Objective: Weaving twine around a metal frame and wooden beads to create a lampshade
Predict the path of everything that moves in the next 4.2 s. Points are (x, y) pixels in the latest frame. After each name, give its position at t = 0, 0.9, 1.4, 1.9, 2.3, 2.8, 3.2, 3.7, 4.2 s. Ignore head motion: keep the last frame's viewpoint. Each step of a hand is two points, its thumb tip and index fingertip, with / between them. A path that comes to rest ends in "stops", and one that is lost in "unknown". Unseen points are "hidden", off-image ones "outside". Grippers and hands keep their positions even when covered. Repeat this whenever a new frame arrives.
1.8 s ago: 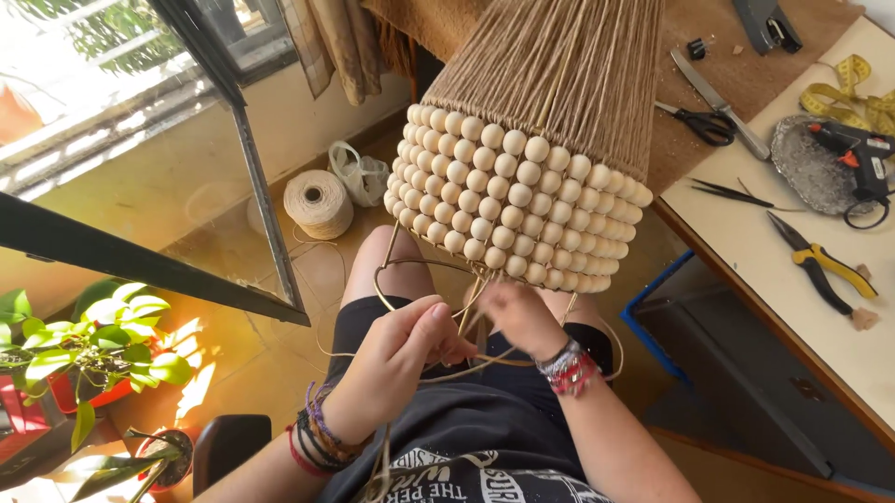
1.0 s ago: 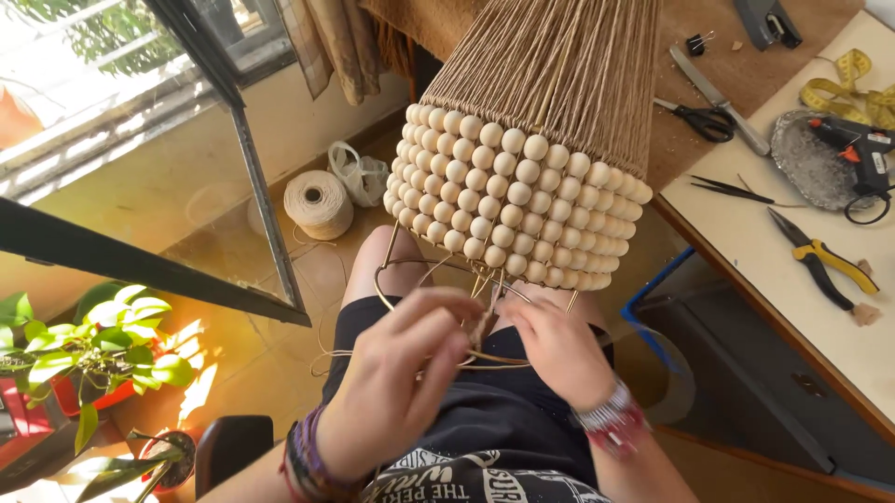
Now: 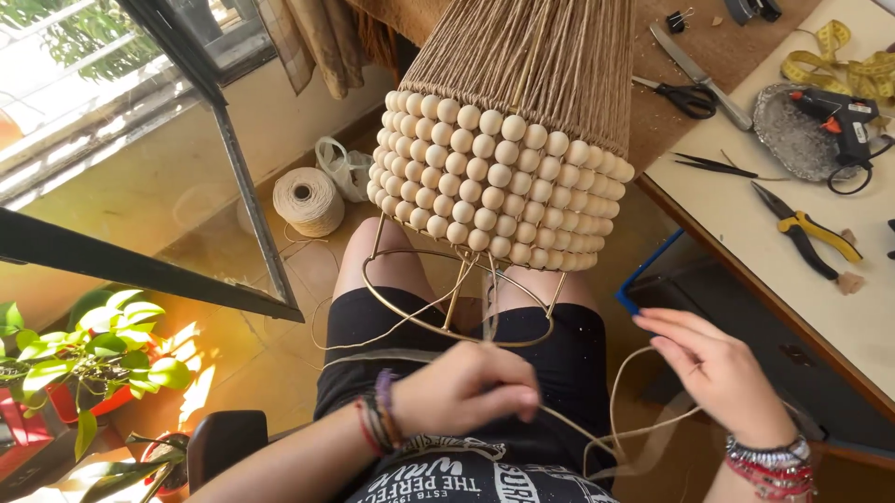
long beige twine strand: (587, 433) (523, 353) (479, 321) (501, 336) (496, 321) (510, 342) (518, 355) (570, 340) (550, 310)
left hand: (538, 391)/(524, 410) (483, 335)/(479, 349) (474, 354)/(461, 366) (488, 344)/(477, 356) (493, 343)/(486, 358) (496, 346)/(490, 361) (507, 359)/(497, 370) (506, 337)/(514, 330) (527, 347)/(531, 383)
right hand: (660, 346)/(638, 326) (488, 283)/(482, 289) (484, 271)/(470, 255) (472, 278)/(472, 280) (470, 280)/(484, 278) (469, 274)/(477, 256) (487, 305)/(480, 313) (667, 341)/(648, 354) (485, 368)/(491, 338)

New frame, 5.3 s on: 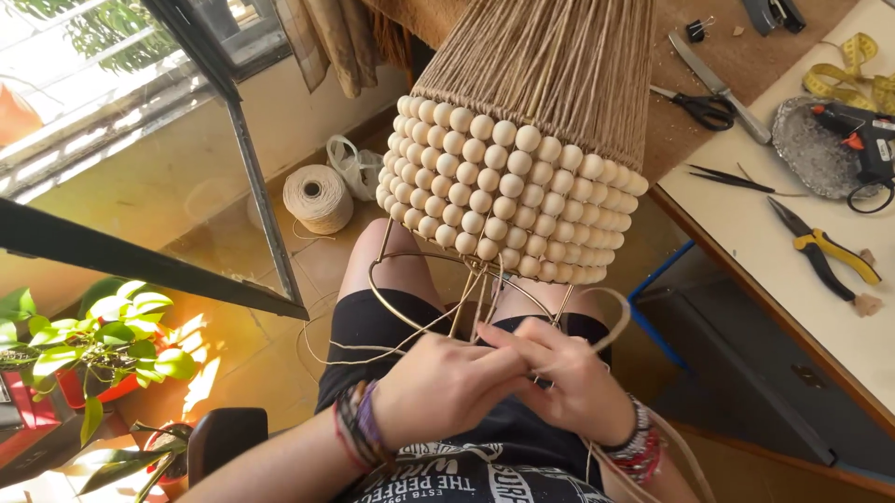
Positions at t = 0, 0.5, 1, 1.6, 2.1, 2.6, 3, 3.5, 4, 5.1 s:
long beige twine strand: (531, 366) (520, 331) (515, 321) (517, 335) (529, 343) (547, 366) (569, 362) (568, 360) (553, 355) (514, 356)
left hand: (521, 381)/(503, 378) (485, 340)/(501, 325) (476, 322)/(472, 319) (479, 348)/(494, 340) (500, 339)/(517, 331) (641, 290)/(626, 283) (556, 324)/(548, 327) (500, 373)/(506, 372) (544, 364)/(521, 365) (500, 361)/(486, 367)
right hand: (512, 375)/(486, 331) (503, 353)/(494, 353) (491, 278)/(490, 283) (479, 280)/(489, 256) (481, 321)/(490, 332) (548, 360)/(532, 360) (581, 342)/(567, 359) (612, 353)/(598, 362) (555, 370)/(548, 328) (551, 371)/(536, 367)

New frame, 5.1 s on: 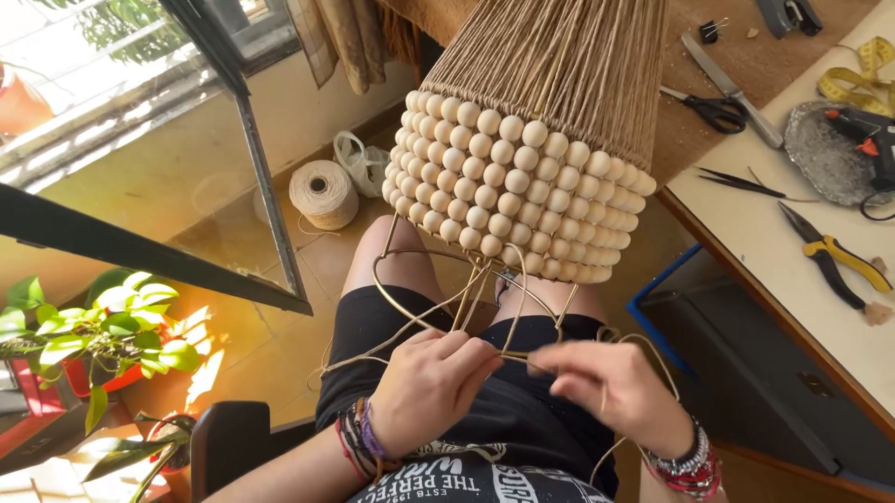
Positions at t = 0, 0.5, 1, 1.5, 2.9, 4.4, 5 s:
long beige twine strand: (515, 356) (565, 354) (580, 354) (680, 367) (686, 419) (552, 346) (523, 378)
left hand: (500, 361)/(487, 366) (496, 375)/(490, 374) (682, 451)/(730, 396) (659, 367)/(655, 358) (666, 473)/(687, 448) (547, 373)/(522, 419) (508, 385)/(504, 389)
right hand: (552, 372)/(537, 367) (617, 338)/(620, 331) (611, 307)/(610, 316) (647, 341)/(626, 330) (723, 388)/(701, 379) (480, 410)/(474, 379) (557, 395)/(518, 355)

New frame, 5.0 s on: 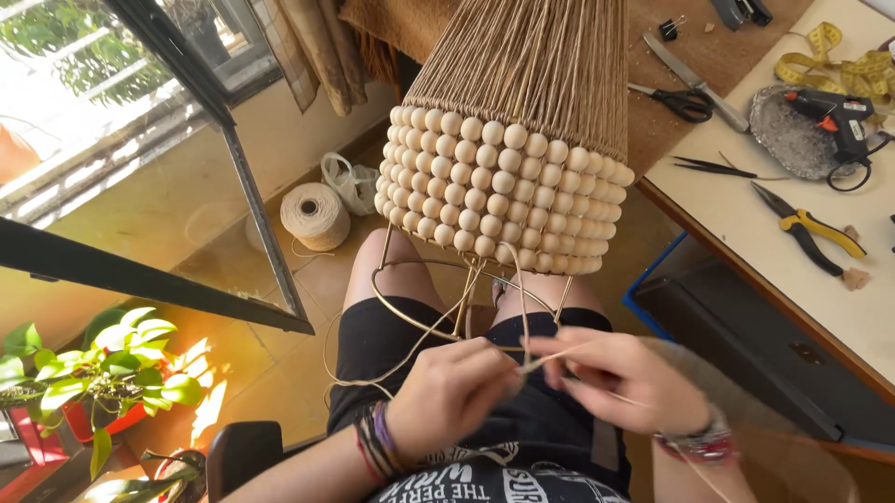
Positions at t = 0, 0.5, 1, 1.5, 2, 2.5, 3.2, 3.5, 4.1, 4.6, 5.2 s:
long beige twine strand: (529, 366) (573, 358) (574, 416) (543, 437) (563, 388) (566, 411) (533, 371) (502, 344) (497, 350) (508, 358) (525, 339)
left hand: (515, 374)/(512, 379) (584, 321)/(566, 352) (506, 375)/(512, 369) (506, 360)/(530, 346) (489, 337)/(489, 341) (530, 354)/(533, 341) (533, 394)/(512, 382) (487, 320)/(510, 312) (479, 341)/(484, 336) (507, 319)/(508, 316) (481, 320)/(480, 301)
right hand: (563, 380)/(522, 345) (595, 361)/(576, 352) (690, 410)/(667, 440) (617, 401)/(602, 425) (566, 353)/(537, 342) (629, 434)/(602, 467) (553, 374)/(531, 350) (506, 360)/(487, 355) (502, 340)/(485, 318) (524, 338)/(516, 343) (536, 324)/(514, 327)

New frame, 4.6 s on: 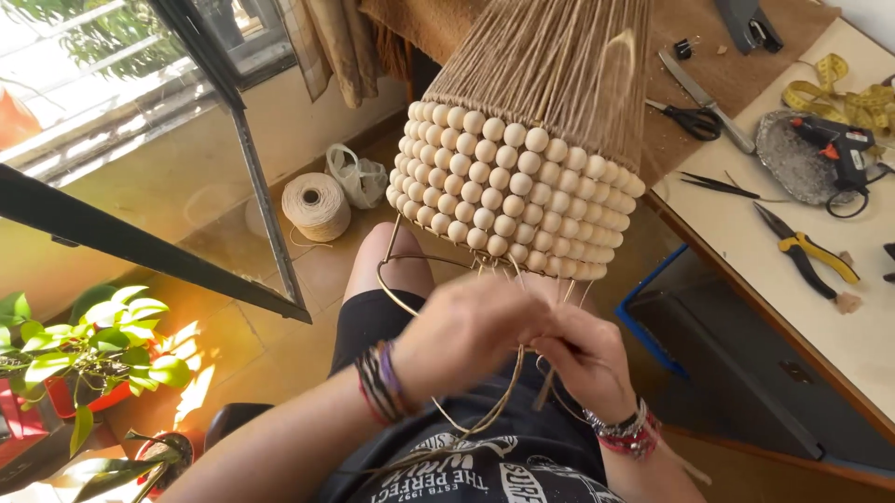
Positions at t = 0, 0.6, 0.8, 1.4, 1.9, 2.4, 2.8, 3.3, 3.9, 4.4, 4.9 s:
long beige twine strand: (520, 356) (536, 340) (519, 350) (564, 332) (575, 344) (520, 340) (504, 331) (526, 311) (582, 337) (582, 332) (564, 321)
left hand: (524, 318)/(526, 314) (491, 319)/(492, 300) (499, 335)/(487, 323) (505, 346)/(493, 339) (493, 306)/(479, 335) (429, 339)/(396, 384) (440, 356)/(429, 333) (511, 283)/(507, 277) (521, 282)/(528, 287) (533, 305)/(536, 262) (534, 294)/(536, 290)
right hand: (536, 338)/(527, 343) (550, 324)/(526, 326) (525, 346)/(512, 332) (600, 321)/(562, 295) (619, 333)/(562, 321) (549, 309)/(511, 315) (518, 302)/(505, 288) (535, 304)/(527, 307) (596, 308)/(585, 287) (567, 335)/(544, 312) (513, 318)/(510, 310)

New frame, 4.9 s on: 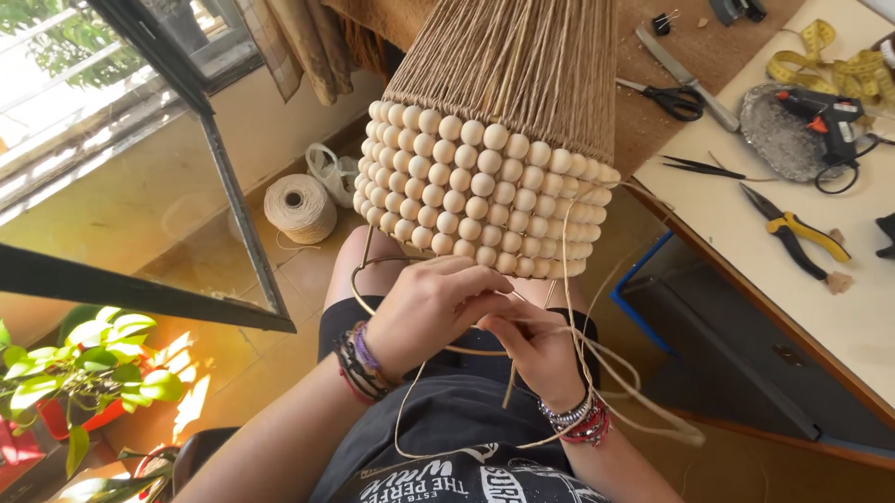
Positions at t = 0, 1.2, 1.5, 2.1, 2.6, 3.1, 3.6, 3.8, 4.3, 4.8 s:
long beige twine strand: (538, 321) (509, 368) (489, 340) (480, 350) (488, 351) (479, 340) (483, 344) (483, 361) (482, 348) (472, 330)
left hand: (503, 297)/(504, 293) (441, 382)/(437, 389) (356, 377)/(341, 387) (430, 356)/(430, 351) (428, 362)/(416, 361) (447, 336)/(450, 327) (447, 326)/(430, 330) (411, 326)/(422, 358) (402, 370)/(379, 386) (451, 262)/(449, 265)
right hand: (488, 319)/(485, 311) (513, 385)/(495, 386) (483, 362)/(464, 334) (480, 360)/(466, 348) (502, 334)/(489, 336) (489, 328)/(480, 325) (480, 333)/(488, 365) (491, 325)/(496, 361) (477, 323)/(484, 334) (469, 306)/(475, 277)

